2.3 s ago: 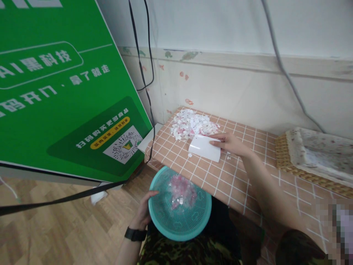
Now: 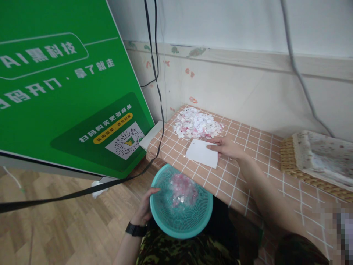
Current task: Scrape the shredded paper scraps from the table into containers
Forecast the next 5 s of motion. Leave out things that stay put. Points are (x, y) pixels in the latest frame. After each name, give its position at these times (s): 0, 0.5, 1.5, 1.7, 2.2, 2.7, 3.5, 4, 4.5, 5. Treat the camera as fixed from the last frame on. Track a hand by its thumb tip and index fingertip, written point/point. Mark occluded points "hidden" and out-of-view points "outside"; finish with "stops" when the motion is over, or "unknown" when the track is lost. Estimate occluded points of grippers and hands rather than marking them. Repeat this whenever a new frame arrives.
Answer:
white plastic scraper card: (202, 153) (196, 163) (237, 162) (227, 163) (225, 164) (225, 171) (233, 176) (233, 176) (248, 163) (238, 164)
right hand: (208, 147)/(204, 144) (203, 170)/(199, 158) (245, 167)/(246, 159) (239, 168)/(238, 161) (236, 174)/(233, 165) (239, 182)/(233, 175) (249, 187)/(243, 178) (249, 184)/(244, 175) (261, 165)/(258, 158) (248, 167)/(245, 161)

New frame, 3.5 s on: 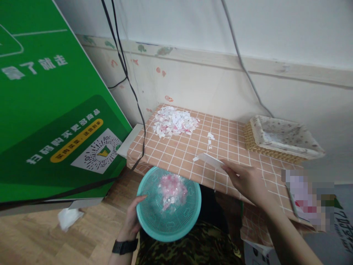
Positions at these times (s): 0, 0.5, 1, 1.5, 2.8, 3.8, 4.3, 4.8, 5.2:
teal plastic colander: (169, 203) (170, 203) (170, 204) (169, 204) (168, 203) (166, 200) stops
white plastic scraper card: (212, 162) (212, 162) (222, 148) (215, 151) (193, 151) (184, 144) (177, 147) (168, 172) (206, 152)
left hand: (148, 197)/(150, 196) (148, 197)/(151, 196) (148, 198)/(150, 197) (148, 197)/(151, 196) (146, 197)/(149, 197) (141, 193)/(144, 194) (140, 190)/(143, 192) (141, 187)/(146, 187) (145, 189)/(148, 189)
right hand: (225, 168)/(220, 161) (225, 165)/(220, 159) (231, 148)/(229, 143) (223, 152)/(220, 148) (199, 150)/(198, 146) (190, 141)/(188, 137) (183, 143)/(180, 139) (176, 167)/(172, 168) (214, 151)/(210, 146)

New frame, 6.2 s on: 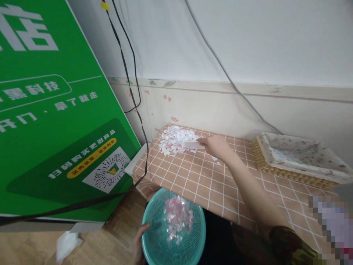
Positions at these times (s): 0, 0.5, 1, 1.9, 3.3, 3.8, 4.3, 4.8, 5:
white plastic scraper card: (195, 145) (202, 146) (205, 149) (219, 151) (202, 154) (199, 155) (196, 153) (194, 151) (193, 153)
right hand: (204, 143)/(200, 143) (215, 142)/(206, 141) (214, 144)/(208, 145) (226, 145)/(221, 146) (209, 153)/(205, 150) (205, 154)/(202, 151) (202, 152)/(199, 150) (198, 149)/(195, 149) (197, 150)/(194, 149)

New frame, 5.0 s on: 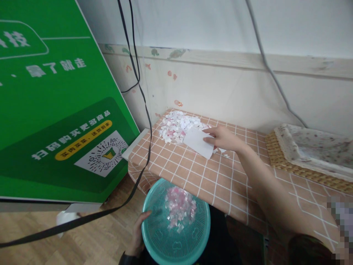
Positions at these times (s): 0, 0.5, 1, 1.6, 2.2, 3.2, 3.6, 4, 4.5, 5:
teal plastic colander: (176, 221) (176, 221) (176, 221) (176, 222) (176, 222) (174, 225) (174, 226) (171, 223) (167, 222) (167, 222)
white plastic scraper card: (199, 142) (196, 141) (195, 142) (190, 145) (200, 142) (195, 149) (190, 158) (179, 175) (184, 146) (185, 148)
left hand: (152, 211)/(157, 211) (152, 211)/(156, 210) (152, 211)/(157, 210) (152, 212)/(157, 211) (152, 211)/(156, 211) (147, 220)/(151, 216) (147, 220)/(151, 214) (141, 206)/(148, 205) (139, 206)/(143, 207) (138, 207)/(141, 209)
right hand: (206, 139)/(201, 138) (204, 139)/(198, 137) (202, 139)/(197, 138) (196, 142)/(192, 141) (207, 139)/(201, 133) (201, 146)/(195, 141) (196, 156)/(192, 151) (186, 172)/(181, 165) (190, 141)/(187, 141) (191, 143)/(188, 143)

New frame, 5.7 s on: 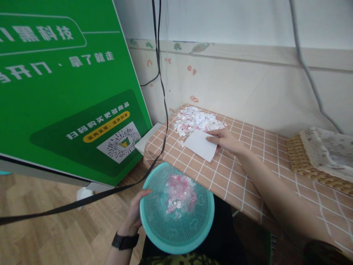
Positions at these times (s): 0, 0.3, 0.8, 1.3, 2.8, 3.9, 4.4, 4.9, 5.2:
teal plastic colander: (177, 208) (169, 205) (167, 204) (165, 203) (163, 205) stops
white plastic scraper card: (201, 145) (201, 145) (195, 144) (190, 141) (187, 153) (208, 153) (209, 153) (212, 155) (212, 153)
left hand: (152, 191)/(155, 193) (145, 190)/(149, 191) (143, 191)/(146, 192) (141, 193)/(144, 193) (143, 196)/(145, 195) stops
right hand: (207, 140)/(201, 137) (206, 140)/(201, 138) (200, 140)/(197, 138) (196, 137)/(193, 137) (177, 139)/(178, 138) (192, 138)/(198, 139) (196, 139)/(196, 139) (197, 139)/(198, 138) (198, 138)/(199, 136)

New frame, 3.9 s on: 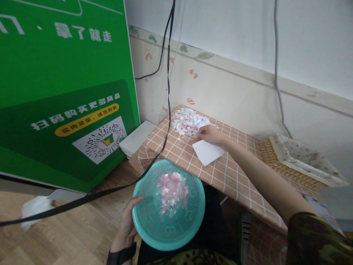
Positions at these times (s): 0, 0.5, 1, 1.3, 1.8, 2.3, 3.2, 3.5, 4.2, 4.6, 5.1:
teal plastic colander: (169, 205) (168, 205) (168, 205) (168, 205) (168, 204) (169, 205) (173, 206) (175, 206) (186, 211) (189, 211) (189, 212)
white plastic scraper card: (208, 151) (209, 151) (212, 153) (212, 151) (227, 152) (244, 161) (232, 161) (216, 144) (202, 134) (200, 131) (204, 135)
left hand: (145, 198)/(147, 197) (144, 198)/(146, 196) (144, 198)/(147, 196) (144, 198)/(147, 198) (144, 198)/(146, 197) (145, 198)/(147, 197) (149, 199)/(151, 198) (151, 200)/(153, 199) (161, 201)/(164, 201) (165, 203)/(169, 200) (164, 201)/(170, 199)
right hand: (195, 137)/(199, 138) (197, 138)/(197, 138) (199, 138)/(199, 137) (200, 137)/(200, 136) (214, 139)/(215, 139) (230, 147)/(232, 145) (239, 150)/(236, 150) (220, 138)/(217, 136) (206, 134)/(203, 135) (206, 132)/(201, 131) (208, 133)/(204, 133)

